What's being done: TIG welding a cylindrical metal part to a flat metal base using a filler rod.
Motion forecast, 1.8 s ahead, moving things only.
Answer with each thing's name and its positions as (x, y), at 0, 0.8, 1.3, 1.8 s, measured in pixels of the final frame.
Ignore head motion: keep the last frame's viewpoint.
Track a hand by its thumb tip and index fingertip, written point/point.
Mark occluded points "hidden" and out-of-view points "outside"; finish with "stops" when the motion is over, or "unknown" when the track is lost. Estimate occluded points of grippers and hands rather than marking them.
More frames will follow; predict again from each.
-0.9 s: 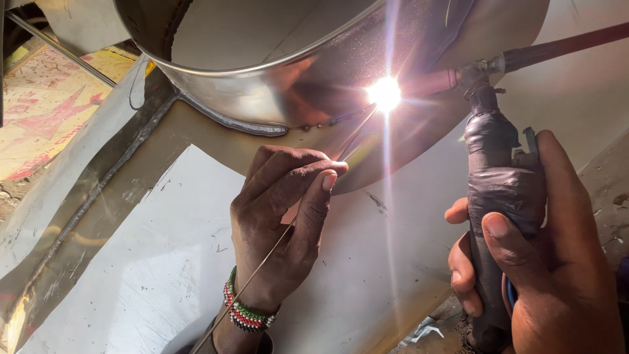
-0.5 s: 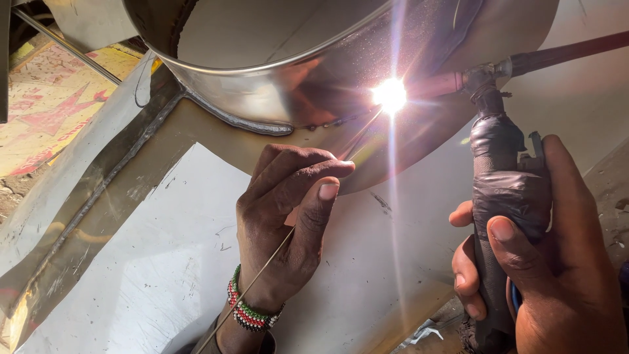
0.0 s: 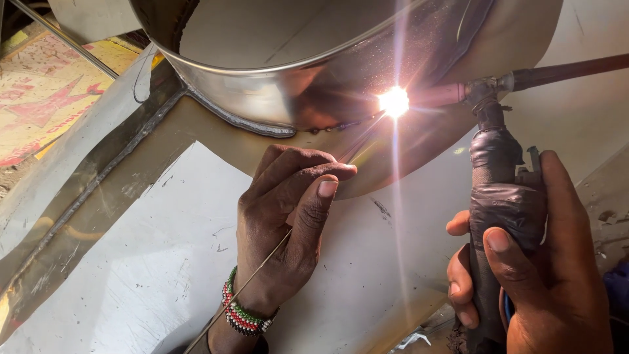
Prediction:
left hand: (324, 181)/(353, 171) (322, 174)/(344, 184) stops
right hand: (499, 237)/(547, 148) (494, 238)/(546, 151) (494, 239)/(545, 152) (488, 244)/(542, 155)

